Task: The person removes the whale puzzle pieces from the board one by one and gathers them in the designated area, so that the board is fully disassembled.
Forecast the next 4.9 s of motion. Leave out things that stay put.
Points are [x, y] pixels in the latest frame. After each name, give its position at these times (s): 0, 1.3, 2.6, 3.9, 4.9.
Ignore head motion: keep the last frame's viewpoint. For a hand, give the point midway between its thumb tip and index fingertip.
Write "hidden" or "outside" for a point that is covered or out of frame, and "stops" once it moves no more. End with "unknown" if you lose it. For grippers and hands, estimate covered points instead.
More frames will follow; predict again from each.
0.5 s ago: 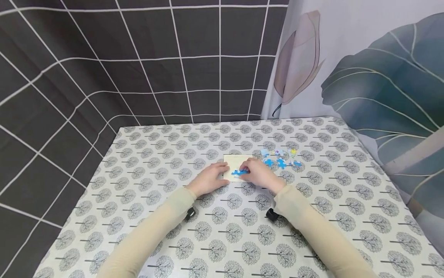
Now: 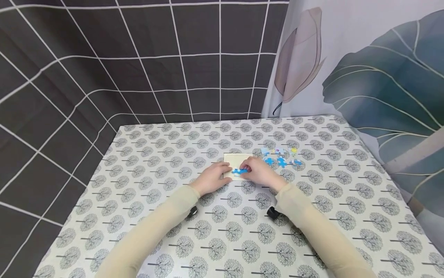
blue whale puzzle edge piece: [237, 172] [237, 173] [237, 173] [238, 170] [243, 164]
right hand: [243, 174] [243, 175] [242, 175] [244, 172] [247, 166]

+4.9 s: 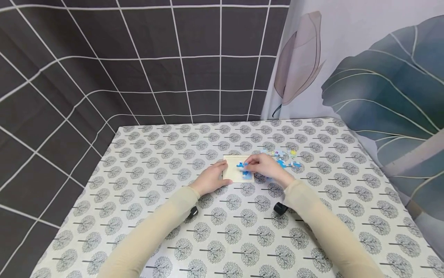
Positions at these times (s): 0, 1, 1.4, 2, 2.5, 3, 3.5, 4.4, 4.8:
blue whale puzzle edge piece: [242, 166] [283, 158] [283, 172] [283, 177] [283, 176] [283, 176] [285, 177] hidden hidden
right hand: [247, 168] [290, 159] [288, 173] [290, 177] [289, 176] [290, 175] [281, 167] [247, 170] [246, 173]

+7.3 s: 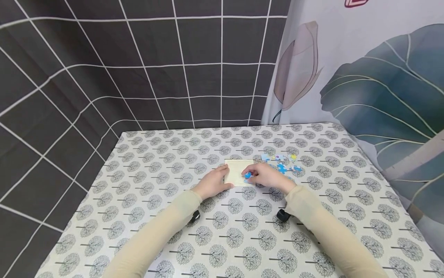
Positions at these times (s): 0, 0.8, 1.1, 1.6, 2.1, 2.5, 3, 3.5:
blue whale puzzle corner piece: [248, 176] [257, 174] [264, 171] [274, 167] [289, 165] [299, 168] [301, 177] [301, 176]
right hand: [247, 179] [256, 173] [263, 170] [277, 167] [292, 163] [302, 165] [301, 174] [302, 175]

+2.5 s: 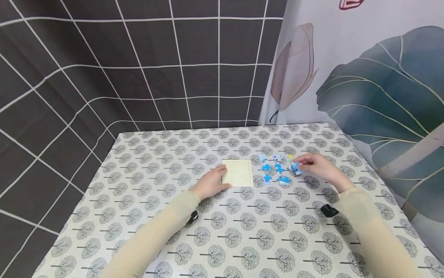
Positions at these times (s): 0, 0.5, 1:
blue whale puzzle corner piece: [296, 168] [298, 176] [298, 176]
right hand: [299, 165] [298, 173] [299, 175]

